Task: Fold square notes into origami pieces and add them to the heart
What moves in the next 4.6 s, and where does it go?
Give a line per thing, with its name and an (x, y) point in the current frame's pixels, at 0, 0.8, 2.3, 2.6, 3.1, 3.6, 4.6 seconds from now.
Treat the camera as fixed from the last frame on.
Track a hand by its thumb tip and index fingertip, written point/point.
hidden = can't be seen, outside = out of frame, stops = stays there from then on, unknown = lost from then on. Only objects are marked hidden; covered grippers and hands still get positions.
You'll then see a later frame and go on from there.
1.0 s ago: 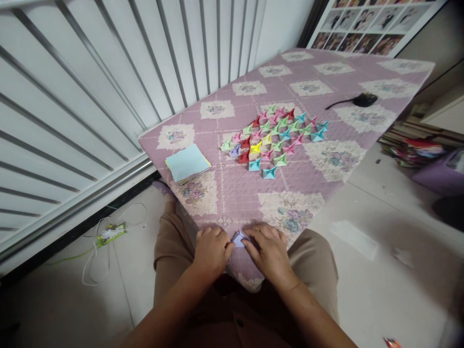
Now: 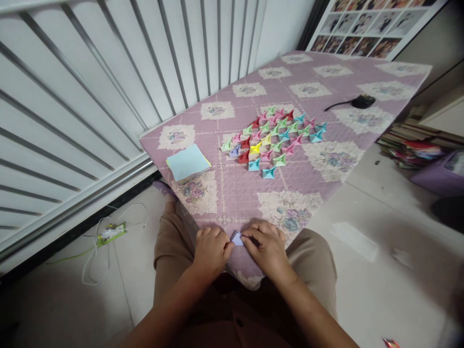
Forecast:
left hand: (231, 242)/(227, 245) (230, 242)/(227, 246) (236, 250)/(241, 244) (236, 253)/(241, 244) (226, 258)/(234, 246) (221, 258)/(230, 247) (233, 244)/(234, 238)

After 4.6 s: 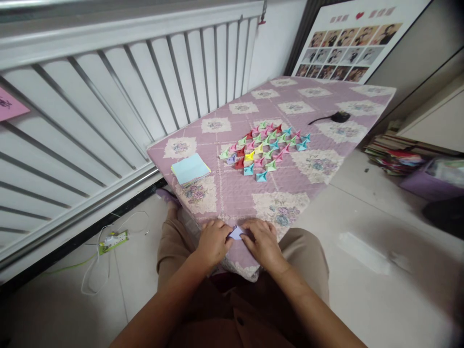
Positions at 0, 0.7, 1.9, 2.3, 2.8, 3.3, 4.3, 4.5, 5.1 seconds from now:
lavender origami piece: (236, 233) (233, 233) (234, 222) (229, 223) (224, 236) (226, 235) (226, 229) (227, 230) (228, 234)
left hand: (232, 238)/(232, 233) (232, 237)/(232, 233) (232, 229)/(228, 215) (227, 227)/(229, 222) (220, 231)/(224, 234) (221, 232)/(226, 239) (228, 234)/(229, 232) (228, 237)/(229, 240) (228, 240)/(229, 246)
right hand: (244, 233)/(241, 230) (239, 234)/(237, 233) (240, 221)/(238, 223) (232, 225)/(233, 227) (228, 233)/(223, 232) (229, 240)/(225, 239) (229, 228)/(235, 231) (229, 227)/(231, 223) (228, 224)/(234, 235)

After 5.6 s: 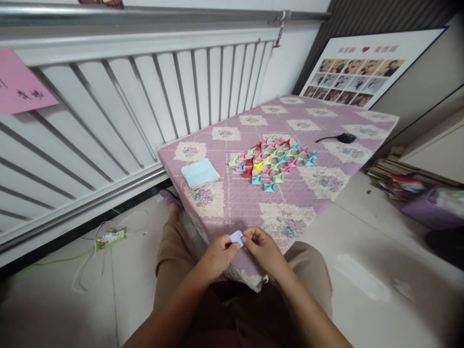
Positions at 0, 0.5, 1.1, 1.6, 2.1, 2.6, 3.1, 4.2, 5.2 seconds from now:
left hand: (238, 244)/(238, 247) (235, 239)/(238, 238) (235, 237)/(236, 237) (235, 237)/(235, 241) (234, 245)/(235, 245) (233, 254)/(242, 242) (232, 245)/(239, 239) (238, 238)/(238, 240) (234, 243)/(232, 247)
right hand: (241, 237)/(244, 237) (248, 242)/(246, 242) (247, 239)/(244, 238) (246, 240)/(245, 245) (250, 247)/(241, 242) (248, 254)/(242, 242) (243, 238)/(246, 243) stops

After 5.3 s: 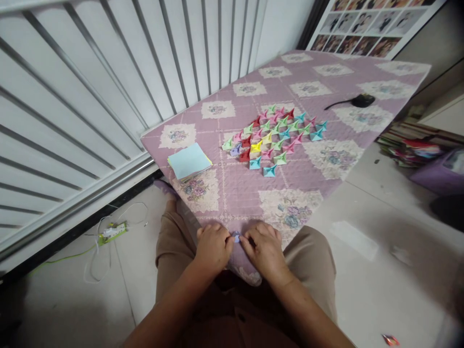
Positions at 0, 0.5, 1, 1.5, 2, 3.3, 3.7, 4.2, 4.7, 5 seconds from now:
left hand: (232, 237)/(228, 242) (232, 235)/(227, 238) (233, 235)/(227, 237) (231, 238)/(230, 239) (234, 243)/(235, 242) (227, 235)/(231, 234) (231, 235)/(236, 232) (232, 236)/(238, 235) (234, 236)/(238, 233) (235, 235)/(240, 237)
right hand: (242, 236)/(247, 240) (242, 232)/(247, 238) (241, 231)/(246, 236) (243, 239)/(243, 238) (242, 242)/(242, 244) (248, 238)/(245, 240) (253, 235)/(250, 236) (250, 235)/(248, 233) (247, 229)/(243, 230) (249, 233)/(243, 228)

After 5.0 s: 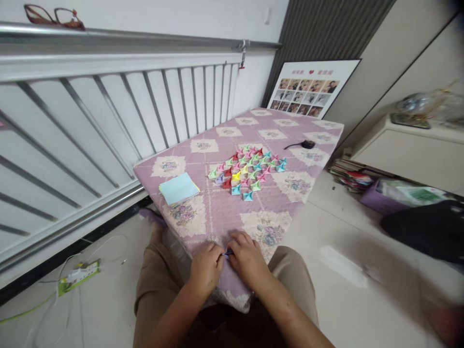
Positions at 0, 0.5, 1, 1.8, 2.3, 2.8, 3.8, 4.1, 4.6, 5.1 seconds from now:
lavender origami piece: (228, 252) (238, 231) (242, 230) (242, 226) (271, 201) (281, 180) (279, 183) (284, 176) (283, 170) (283, 172)
left hand: (220, 256)/(225, 258) (228, 235)/(231, 234) (212, 219)/(217, 213) (214, 215)/(218, 214) (215, 216)/(219, 213) (218, 215)/(221, 212) (218, 216)/(220, 212) (216, 217)/(218, 213) stops
right hand: (233, 252)/(227, 248) (256, 245)/(253, 243) (245, 241)/(241, 243) (235, 235)/(234, 239) (270, 209)/(265, 210) (281, 188)/(280, 190) (279, 190)/(280, 195) (283, 183)/(282, 189) (283, 176)/(281, 180) (281, 176)/(280, 181)

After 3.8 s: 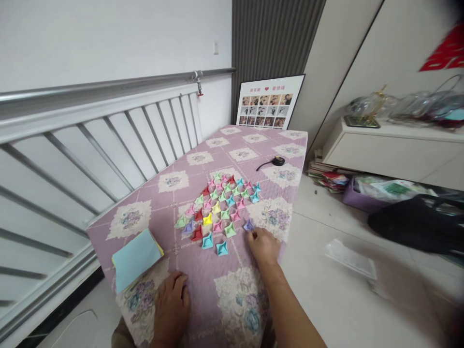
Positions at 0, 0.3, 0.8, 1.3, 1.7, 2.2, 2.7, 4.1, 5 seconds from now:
lavender origami piece: (249, 226) (252, 216) (251, 207) stops
right hand: (251, 232)/(254, 237) (254, 221)/(256, 227) (254, 211)/(253, 215) (252, 211)/(253, 214) (251, 210)/(251, 215) (256, 215)/(257, 212) (260, 214)/(257, 211) (259, 213)/(258, 210) (245, 263)/(243, 251)

